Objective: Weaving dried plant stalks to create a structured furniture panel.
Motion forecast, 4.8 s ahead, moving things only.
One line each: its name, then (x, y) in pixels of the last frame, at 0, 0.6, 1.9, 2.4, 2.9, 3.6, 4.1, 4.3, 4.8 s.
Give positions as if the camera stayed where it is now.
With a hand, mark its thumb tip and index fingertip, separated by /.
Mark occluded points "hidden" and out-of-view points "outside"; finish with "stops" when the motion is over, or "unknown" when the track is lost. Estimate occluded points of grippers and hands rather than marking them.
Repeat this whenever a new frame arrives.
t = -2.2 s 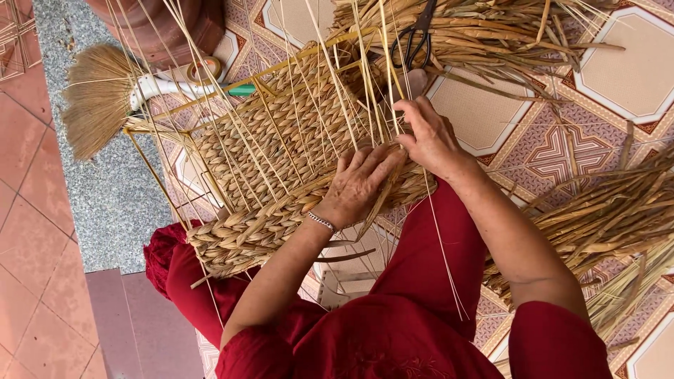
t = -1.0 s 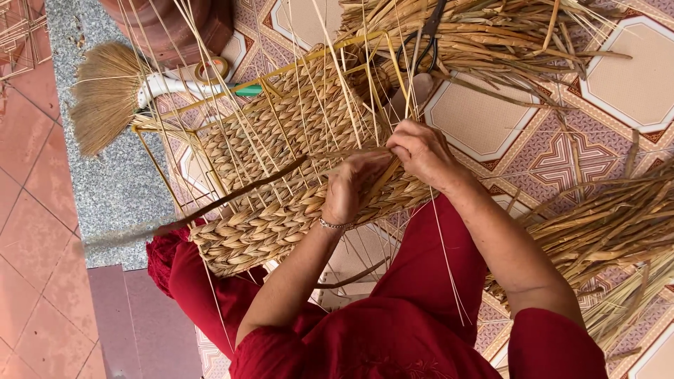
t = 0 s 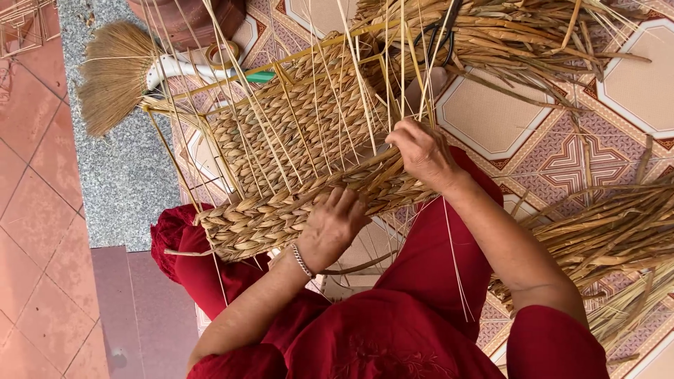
bent dried tan stalk: (284, 202) (284, 135) (297, 192) (282, 192) (282, 194) (321, 157) (302, 162) (274, 154) (286, 215)
left hand: (351, 207)/(361, 192) (370, 170)/(379, 159) (313, 188)/(316, 183) (230, 165)/(204, 149) (343, 193)/(341, 183) (363, 149)/(360, 146) (314, 165)/(352, 169) (340, 173)/(321, 130) (319, 202)/(322, 187)
right hand: (394, 137)/(389, 139) (395, 152)/(394, 148) (383, 143)/(386, 147) (389, 139)/(389, 135) (384, 161)/(373, 152) (387, 157)/(388, 152) (371, 153)/(371, 147) (376, 159)/(374, 160) (371, 147)/(377, 143)

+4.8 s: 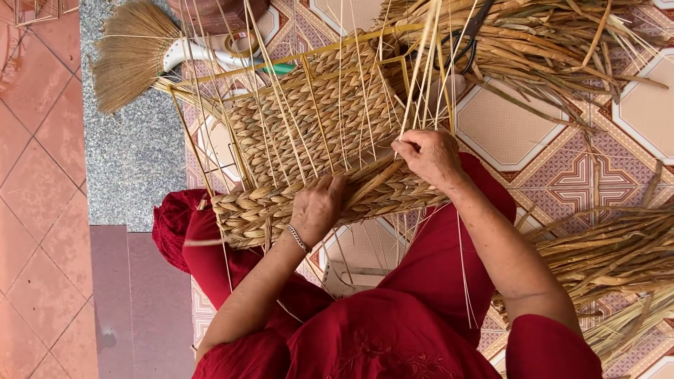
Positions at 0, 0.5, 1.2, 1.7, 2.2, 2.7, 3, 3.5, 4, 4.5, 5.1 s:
woven stalk panel on yellow wire frame: (326, 134) (326, 131) (323, 131) (327, 132) (325, 130) (322, 128) (325, 131) (323, 128) (325, 129) (324, 129) (341, 135)
bent dried tan stalk: (300, 202) (284, 178) (317, 22) (251, 160) (257, 219) (228, 200) (243, 208) (293, 231) (290, 235) (304, 227) (330, 200)
left hand: (334, 193)/(338, 179) (317, 193)/(313, 190) (376, 137)/(363, 132) (344, 165)/(347, 147) (335, 208)/(323, 192) (300, 156)/(305, 142) (354, 156)/(355, 149) (328, 142)/(345, 153) (326, 170)/(320, 157) (324, 169)/(319, 169) (318, 161)/(316, 162)
right hand: (393, 143)/(400, 140) (387, 147)/(379, 143) (391, 153)/(388, 150) (381, 156)/(378, 159) (374, 140)/(380, 130) (370, 167)/(367, 157) (375, 157)/(377, 154) (379, 152)/(377, 150) (364, 166)/(363, 160) (411, 137)/(413, 129) (492, 245)/(489, 229)

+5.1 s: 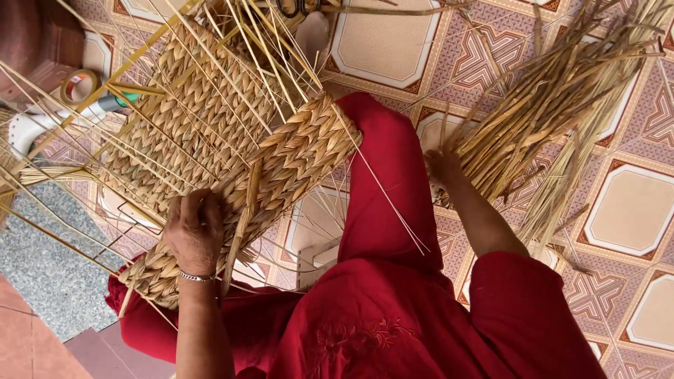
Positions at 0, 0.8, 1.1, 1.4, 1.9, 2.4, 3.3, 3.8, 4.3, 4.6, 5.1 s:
woven stalk panel on yellow wire frame: (216, 153) (205, 155) (171, 176) (192, 152) (184, 154) (197, 146) (201, 150) (184, 155) (194, 149) (183, 153) (176, 159)
long dried brown stalk: (495, 121) (360, 139) (267, 214) outside (119, 307) (149, 299) (167, 109) (116, 200) (159, 276) (149, 292) (111, 206)
bent dried tan stalk: (242, 221) (249, 220) (205, 288) (233, 270) (236, 244) (251, 233) hidden hidden hidden hidden hidden
left hand: (207, 190)/(206, 192) (236, 186)/(229, 175) (189, 211)/(209, 198) outside (222, 173)/(215, 170) (261, 172)/(250, 161) (237, 155)/(229, 153) (233, 199)/(244, 193) (212, 219)/(206, 216) (226, 236)/(197, 218) (165, 196)/(155, 181)
right hand: (430, 172)/(422, 159) (332, 137)/(339, 126) (241, 199)/(234, 191) (255, 154)/(248, 142) (264, 163)/(262, 158) (259, 142)/(260, 137) (255, 159)/(252, 158) (236, 162)/(231, 159) (237, 156)/(244, 157) (230, 157)/(218, 142) (233, 172)/(230, 163)

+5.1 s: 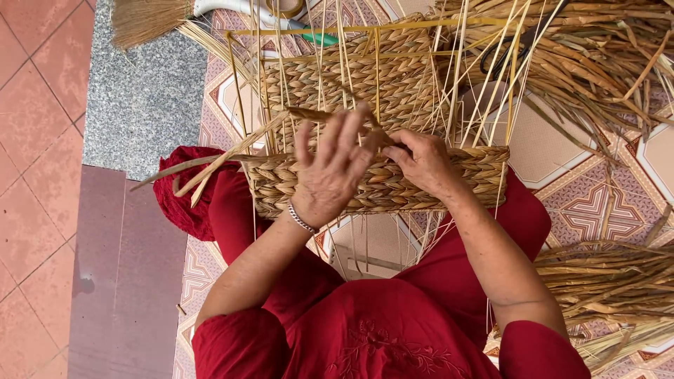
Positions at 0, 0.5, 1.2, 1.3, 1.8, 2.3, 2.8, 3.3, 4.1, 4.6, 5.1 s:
woven stalk panel on yellow wire frame: (369, 116) (371, 118) (370, 118) (369, 119) (370, 118) (370, 119) (370, 116) (381, 119) (385, 118) (383, 118) (381, 123)
long dried brown stalk: (295, 114) (300, 116) (325, 137) (315, 141) (275, 137) (215, 162) (276, 154) (347, 61) (275, 191) (261, 170) (269, 161)
left hand: (354, 139)/(366, 124) (377, 135)/(374, 110) (319, 156)/(318, 154) (312, 164)/(309, 160) (286, 164)/(286, 168) (205, 160)/(204, 161) (295, 163)/(294, 152) (370, 139)/(360, 139) (332, 170)/(329, 165) (323, 172)/(329, 164) (311, 129)/(300, 88)
right hand: (383, 153)/(386, 145) (390, 144)/(385, 139) (380, 152)/(384, 137) (379, 152)/(382, 139) (378, 146)/(386, 131) (380, 148)/(376, 144) (377, 160)/(372, 150) (388, 154)/(384, 149) (374, 145)/(381, 136) (371, 167)/(365, 155) (375, 156)/(377, 153)

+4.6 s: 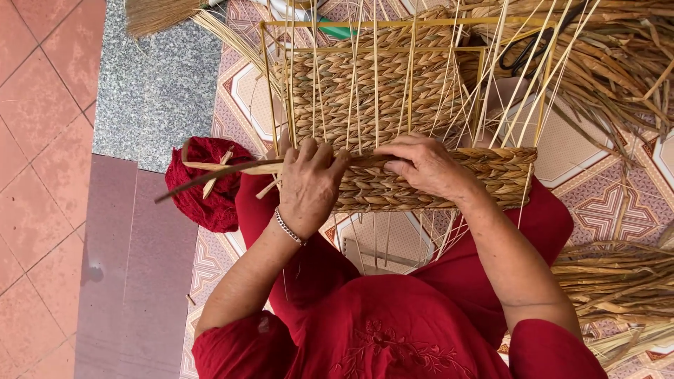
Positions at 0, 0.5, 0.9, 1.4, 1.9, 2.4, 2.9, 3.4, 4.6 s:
woven stalk panel on yellow wire frame: (400, 114) (397, 119) (396, 120) (399, 118) (402, 119) (399, 122) (391, 122) (388, 131) (399, 128)
long dried brown stalk: (274, 163) (283, 155) (280, 191) (302, 193) (254, 217) (306, 205) (304, 209) (304, 209) (296, 233)
left hand: (336, 168)/(342, 159) (325, 123)/(318, 80) (373, 129)/(370, 131) (316, 149)/(352, 160) (351, 175)/(335, 163) (307, 190)/(303, 185) (308, 126)/(300, 92) outside (334, 199)/(330, 169)
right hand: (385, 164)/(379, 152) (389, 153)/(391, 149) (390, 149)/(392, 148) (382, 144)/(382, 139) (378, 153)/(382, 153) (379, 119)/(379, 112) (369, 76)/(367, 76) (360, 80)/(355, 76) (376, 145)/(385, 122)

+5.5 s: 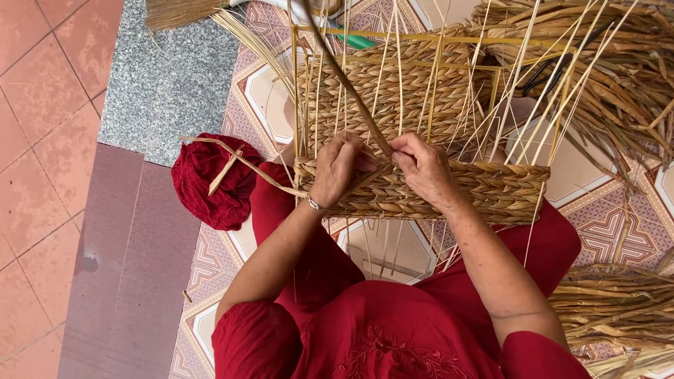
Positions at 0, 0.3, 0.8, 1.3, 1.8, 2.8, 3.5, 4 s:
long dried brown stalk: (342, 79) (291, 150) (300, 180) (194, 137) (338, 76) (213, 111) (322, 166) (329, 195)
left hand: (361, 145)/(366, 151) (359, 167)/(351, 144) (350, 197)/(342, 171) (296, 146)/(281, 133) (370, 140)/(364, 137) (321, 165)/(312, 154) (314, 155)/(295, 149) (315, 184)/(299, 180)
right hand: (394, 155)/(393, 148) (383, 161)/(380, 160) (380, 146)/(378, 139) (370, 166)/(371, 158) (385, 157)/(385, 150) (365, 159)/(367, 157) (545, 177)/(567, 164) (528, 190)/(549, 172)

